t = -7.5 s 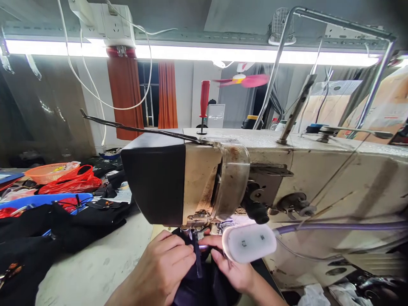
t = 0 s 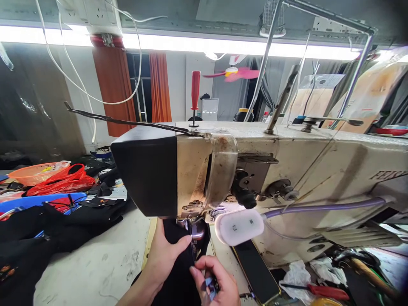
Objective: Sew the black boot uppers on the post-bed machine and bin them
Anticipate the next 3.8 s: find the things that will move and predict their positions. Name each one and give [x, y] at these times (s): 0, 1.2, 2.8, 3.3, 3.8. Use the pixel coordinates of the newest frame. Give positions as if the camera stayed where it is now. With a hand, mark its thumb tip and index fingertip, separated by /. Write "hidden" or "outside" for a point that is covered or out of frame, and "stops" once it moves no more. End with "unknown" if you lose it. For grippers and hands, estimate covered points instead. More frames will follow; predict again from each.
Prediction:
black boot upper with zipper: [180, 268] [176, 268] [181, 256] [143, 269] [100, 284]
small metal thread snips: [210, 286] hidden hidden hidden [228, 229]
right hand: [191, 265]/[195, 273] [211, 227]/[213, 221] unknown

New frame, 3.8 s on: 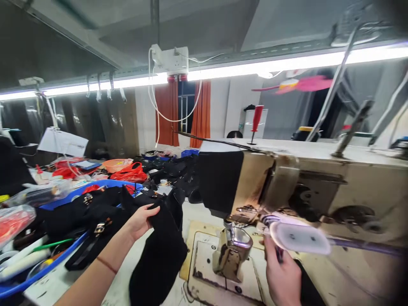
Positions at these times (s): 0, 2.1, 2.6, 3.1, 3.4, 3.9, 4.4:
black boot upper with zipper: [97, 235] [97, 235] [97, 235] [99, 237] outside outside outside
small metal thread snips: [279, 251] [178, 270] [181, 276] [184, 284] [186, 289] [165, 266] [215, 284]
right hand: [257, 235]/[250, 241] [161, 270]/[163, 287] unknown

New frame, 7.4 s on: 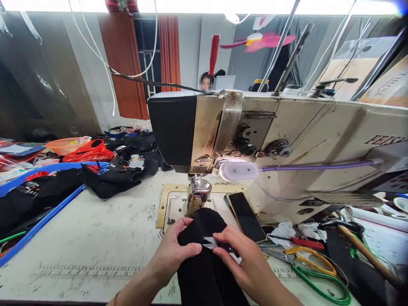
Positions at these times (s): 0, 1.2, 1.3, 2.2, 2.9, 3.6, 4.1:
black boot upper with zipper: [205, 259] [199, 258] [201, 258] [201, 208] [199, 203] stops
small metal thread snips: [217, 245] [213, 245] [230, 226] hidden [215, 197] stops
left hand: [203, 248]/[197, 226] [196, 249]/[193, 224] [200, 264]/[199, 234] [196, 187]/[198, 178] [195, 183]/[197, 178] stops
right hand: [219, 246]/[214, 242] [217, 241]/[214, 243] [220, 229]/[216, 220] unknown

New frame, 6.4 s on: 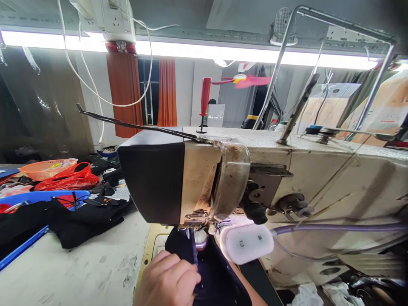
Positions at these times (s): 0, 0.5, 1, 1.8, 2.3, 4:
black boot upper with zipper: [205, 272] [200, 273] [200, 276] [194, 275] [195, 275] [201, 292]
small metal thread snips: hidden hidden [222, 259] [219, 254] [216, 244] hidden
left hand: [184, 277]/[196, 282] [185, 262]/[197, 264] [186, 265]/[193, 267] [181, 247]/[189, 248] [179, 234]/[185, 238] [154, 209]/[163, 210]

